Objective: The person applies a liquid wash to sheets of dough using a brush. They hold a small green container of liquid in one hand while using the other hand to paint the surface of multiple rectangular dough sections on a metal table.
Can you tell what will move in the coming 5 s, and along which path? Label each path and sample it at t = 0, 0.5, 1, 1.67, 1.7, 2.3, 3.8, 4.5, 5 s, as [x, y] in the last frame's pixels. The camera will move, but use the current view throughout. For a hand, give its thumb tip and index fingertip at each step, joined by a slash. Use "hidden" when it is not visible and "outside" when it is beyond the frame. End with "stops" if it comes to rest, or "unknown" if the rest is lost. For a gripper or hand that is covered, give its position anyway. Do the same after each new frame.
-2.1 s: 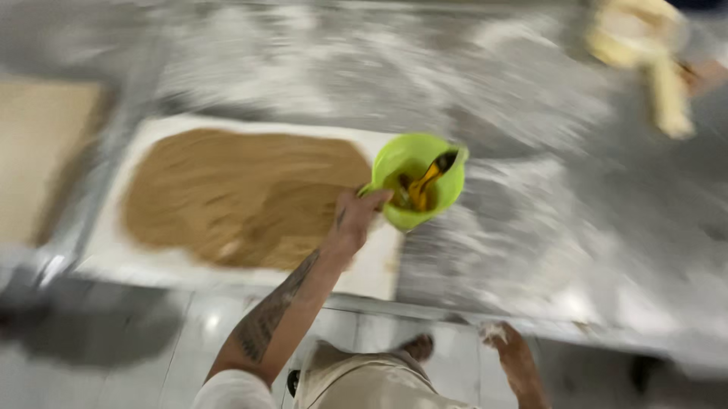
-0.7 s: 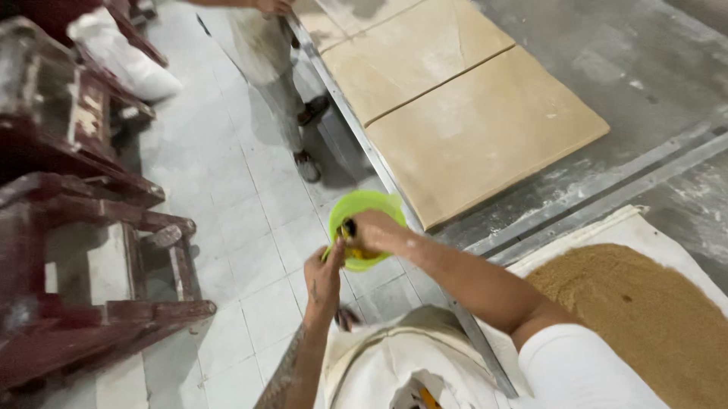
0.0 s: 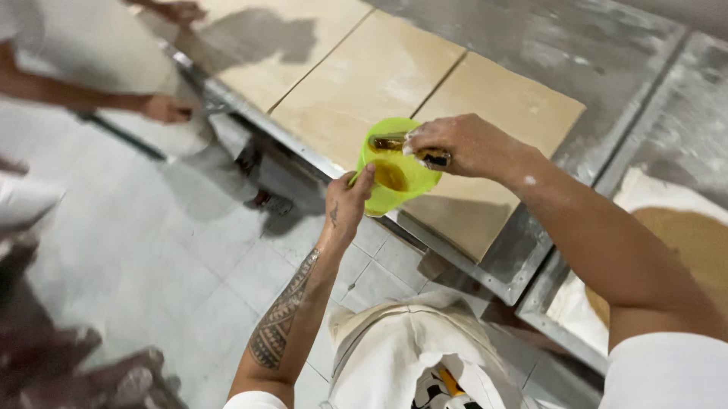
green plastic measuring jug: [396, 168] [410, 148] [405, 110] [357, 102] [350, 107] [336, 123] [329, 144] [308, 185] [340, 165]
yellow and black brush: [407, 148] [421, 129] [418, 88] [473, 90] [469, 101] [423, 124] [535, 114] [541, 132] [504, 111]
left hand: [372, 168]/[373, 188] [385, 142]/[388, 164] [387, 102]/[388, 124] [325, 99]/[330, 115] [319, 104]/[324, 119] [302, 122]/[313, 134] [290, 147]/[302, 160] [271, 194]/[282, 204] [302, 174]/[314, 181]
right hand: [424, 166]/[408, 152] [435, 149]/[421, 138] [436, 103]/[421, 91] [480, 89]/[480, 77] [477, 100]/[477, 87] [427, 135]/[421, 135] [529, 119]/[531, 121] [540, 121]/[543, 120] [502, 110]/[499, 110]

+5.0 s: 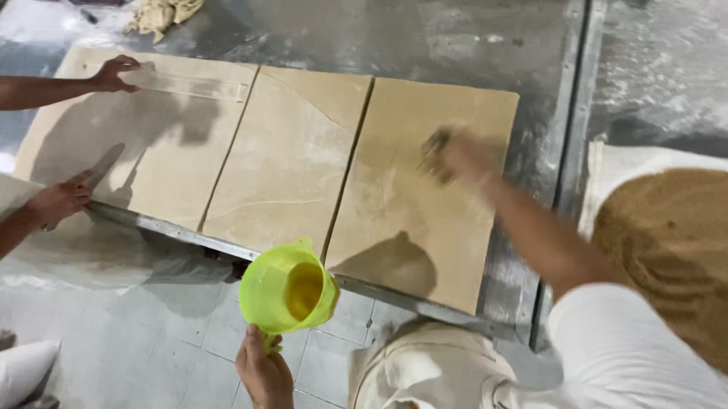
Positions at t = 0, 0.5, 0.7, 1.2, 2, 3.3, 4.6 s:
green plastic measuring jug: [287, 289] [281, 321] [269, 337] [254, 324] [225, 264] [336, 272] [295, 296]
yellow and black brush: [437, 150] [344, 235] [373, 115] [337, 238] [464, 277] [318, 283] [474, 228]
left hand: [248, 328]/[266, 321] [252, 371]/[269, 363] [239, 388]/[257, 377] [222, 372]/[237, 363] [185, 287]/[199, 286] [304, 263]/[295, 277] [260, 324]/[274, 325]
right hand: [433, 151]/[431, 149] [356, 228]/[352, 227] [387, 117]/[384, 116] [341, 238]/[337, 237] [469, 269]/[475, 273] [327, 296]/[313, 281] [473, 238]/[469, 214]

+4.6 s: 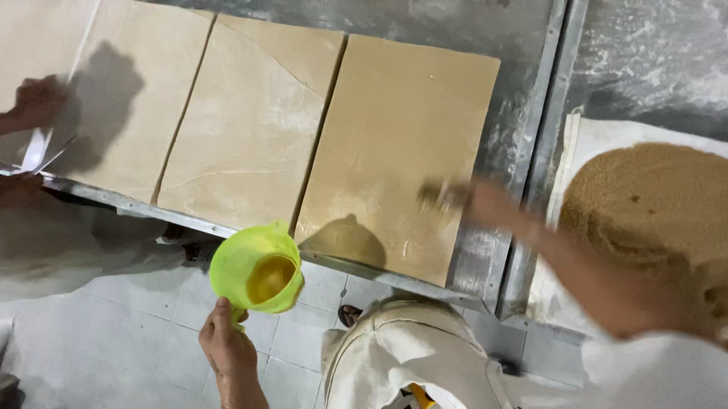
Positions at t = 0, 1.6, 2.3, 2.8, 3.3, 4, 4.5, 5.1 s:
green plastic measuring jug: [257, 268] [152, 241] [165, 182] [144, 151] [101, 139] [70, 168] [76, 223] [80, 211]
yellow and black brush: [446, 195] [333, 247] [266, 92] [131, 165] [210, 75] [229, 54] [204, 6] [159, 36]
left hand: [219, 299]/[235, 299] [109, 270]/[130, 275] [119, 201]/[142, 205] [102, 156]/[120, 170] [58, 150]/[85, 159] [22, 190]/[51, 199] [29, 258]/[58, 259] [27, 252]/[50, 248]
right hand: [444, 206]/[441, 181] [339, 252]/[344, 245] [267, 91]/[273, 81] [132, 171]/[125, 164] [217, 72]/[215, 59] [222, 67]/[227, 65] [196, 20]/[198, 12] [144, 54]/[145, 54]

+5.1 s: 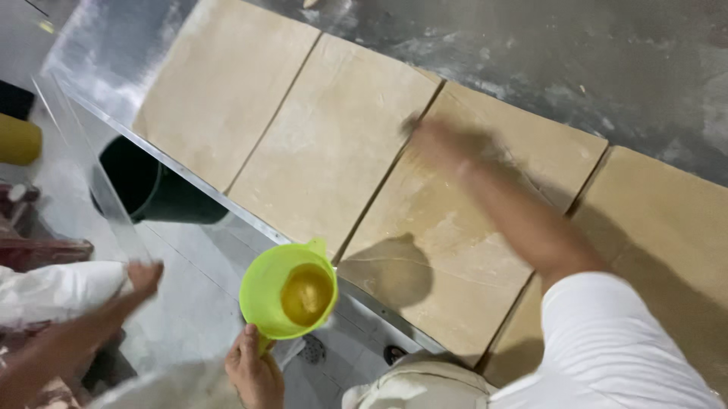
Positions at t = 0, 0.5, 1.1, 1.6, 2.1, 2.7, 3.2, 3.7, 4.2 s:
green plastic measuring jug: [289, 290] [258, 293] [208, 263] [227, 226] [258, 226] [283, 255] [273, 271] [274, 287] [289, 319]
yellow and black brush: [412, 128] [341, 256] [349, 258] [342, 264] [421, 252] [419, 176] [530, 212] [563, 226] [511, 266]
left hand: [245, 331]/[260, 325] [213, 339]/[229, 336] [164, 295]/[182, 297] [183, 242]/[197, 245] [212, 242]/[224, 250] [233, 279]/[249, 275] [225, 299]/[243, 292] [223, 311]/[241, 307] [238, 340]/[255, 340]
right hand: [393, 145]/[388, 140] [365, 247]/[359, 238] [357, 261]/[362, 247] [353, 273]/[361, 259] [423, 254]/[428, 253] [432, 185]/[422, 180] [511, 211]/[515, 202] [538, 231]/[545, 217] [504, 265]/[492, 261]

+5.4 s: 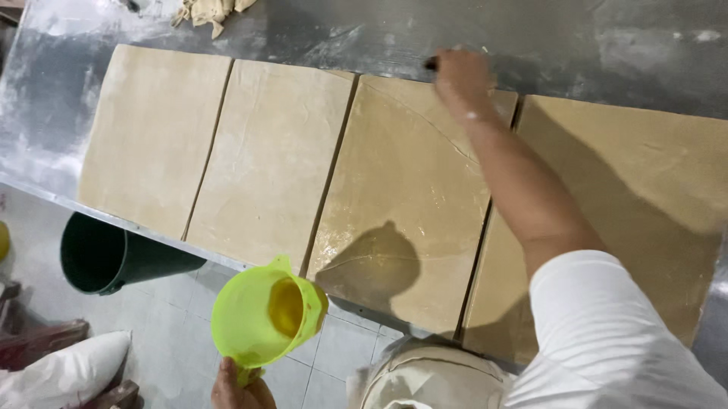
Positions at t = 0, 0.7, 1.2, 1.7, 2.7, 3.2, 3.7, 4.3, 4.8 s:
green plastic measuring jug: [267, 315] [262, 343] [221, 310] [224, 303] [341, 337] [407, 373] outside outside [533, 328]
yellow and black brush: [433, 65] [503, 78] [307, 309] [343, 313] outside outside outside outside outside
left hand: [225, 362]/[237, 342] [221, 368]/[234, 359] [181, 356]/[200, 348] [184, 333]/[200, 330] [307, 329]/[304, 340] [366, 367]/[364, 377] [462, 408]/outside outside [485, 317]/[484, 316]
right hand: [409, 99]/[406, 99] [506, 69]/[512, 62] [336, 287]/[343, 282] [339, 319]/[343, 300] outside outside outside outside outside

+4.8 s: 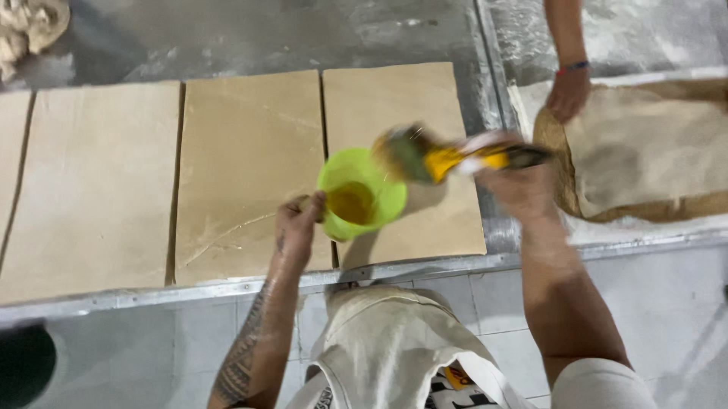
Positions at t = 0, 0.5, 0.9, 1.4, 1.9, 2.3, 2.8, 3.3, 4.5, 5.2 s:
green plastic measuring jug: [361, 193] [257, 202] [268, 244] [271, 269] [262, 327] [258, 333] [266, 279] [253, 272] [295, 272] [327, 320]
yellow and black brush: [449, 159] [400, 105] [409, 147] [356, 210] [345, 176] [342, 56] [341, 77] [400, 64] [435, 96] [469, 120]
left hand: [323, 196]/[327, 203] [224, 225]/[237, 234] [244, 274]/[254, 277] [250, 311]/[259, 311] [247, 379]/[255, 373] [236, 387]/[244, 377] [242, 323]/[247, 321] [221, 314]/[227, 311] [269, 318]/[279, 313] [317, 374]/[314, 364]
right hand: [471, 169]/[470, 151] [395, 115]/[395, 110] [411, 143]/[403, 145] [362, 216]/[354, 216] [350, 162]/[343, 164] [345, 59]/[338, 54] [338, 87]/[342, 88] [376, 108]/[384, 106] [431, 103]/[434, 98] [474, 126]/[465, 120]

